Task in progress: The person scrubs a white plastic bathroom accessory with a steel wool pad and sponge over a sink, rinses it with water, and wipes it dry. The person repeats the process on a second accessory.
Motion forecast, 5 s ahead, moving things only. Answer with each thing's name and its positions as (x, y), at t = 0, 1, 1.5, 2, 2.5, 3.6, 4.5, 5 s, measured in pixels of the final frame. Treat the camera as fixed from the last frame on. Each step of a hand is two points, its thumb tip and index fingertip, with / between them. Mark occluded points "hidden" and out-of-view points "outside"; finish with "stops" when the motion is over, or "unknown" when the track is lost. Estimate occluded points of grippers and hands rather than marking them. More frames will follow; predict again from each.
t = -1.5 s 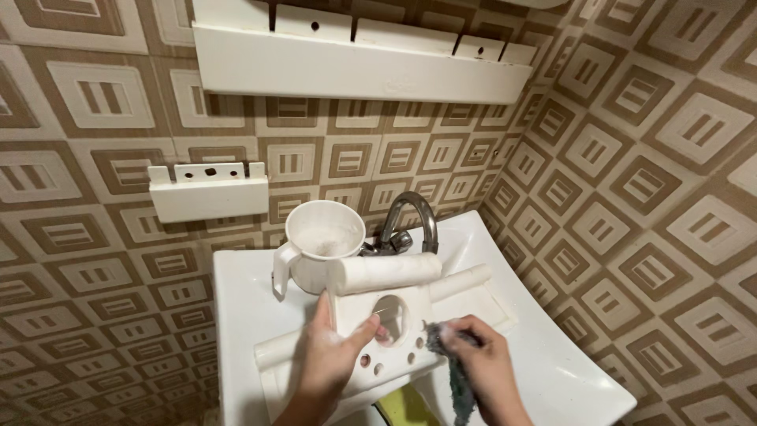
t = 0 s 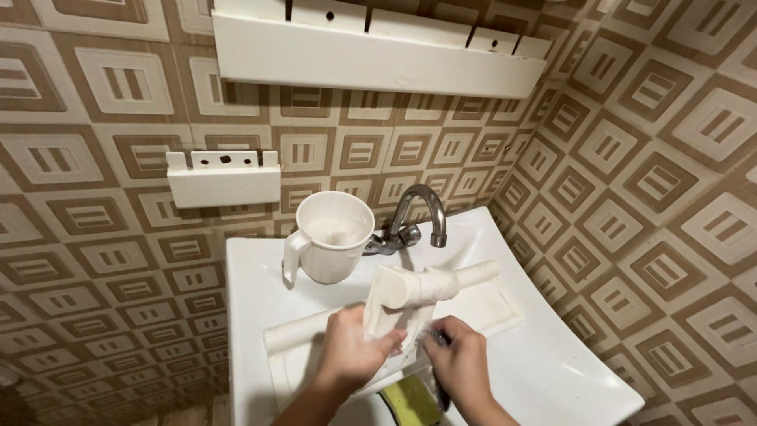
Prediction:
white plastic toothbrush holder with holes: (400, 317) (400, 320) (402, 338) (381, 347) (351, 352) (365, 340) (374, 324) (370, 329)
dark steel wool pad: (440, 361) (442, 355) (466, 333) (429, 368) (426, 376) (444, 335) (447, 330) (403, 376)
left hand: (403, 333)/(399, 322) (398, 335)/(398, 329) (401, 352)/(399, 356) (379, 361)/(379, 359) (342, 356)/(345, 355) (357, 343)/(361, 345) (369, 325)/(371, 327) (363, 334)/(366, 331)
right hand: (426, 338)/(433, 333) (425, 323)/(420, 327) (432, 384)/(426, 377) (408, 340)/(405, 350) (413, 362)/(415, 363) (399, 367)/(399, 363) (399, 346)/(402, 344) (387, 342)/(384, 351)

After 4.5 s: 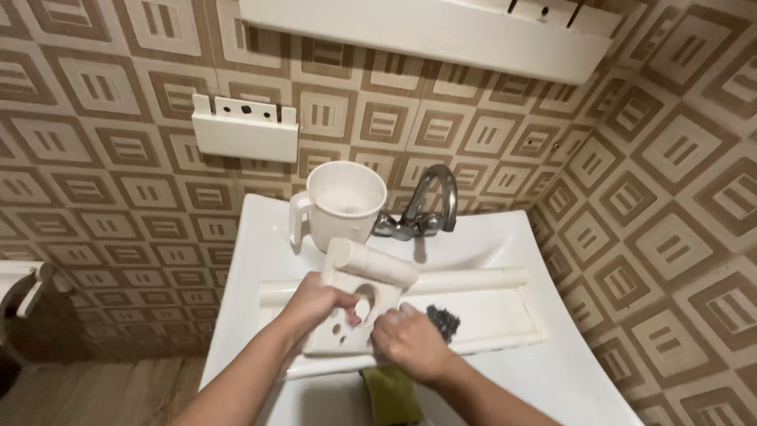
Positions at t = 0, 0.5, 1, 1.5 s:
dark steel wool pad: (440, 323) (390, 364) (391, 376) (377, 356)
left hand: (355, 297)/(357, 300) (347, 305)/(351, 303) (339, 303)/(343, 300) (338, 303)/(344, 301)
right hand: (385, 328)/(388, 327) (380, 326)/(376, 335) (383, 347)/(384, 350) (368, 352)/(374, 345)

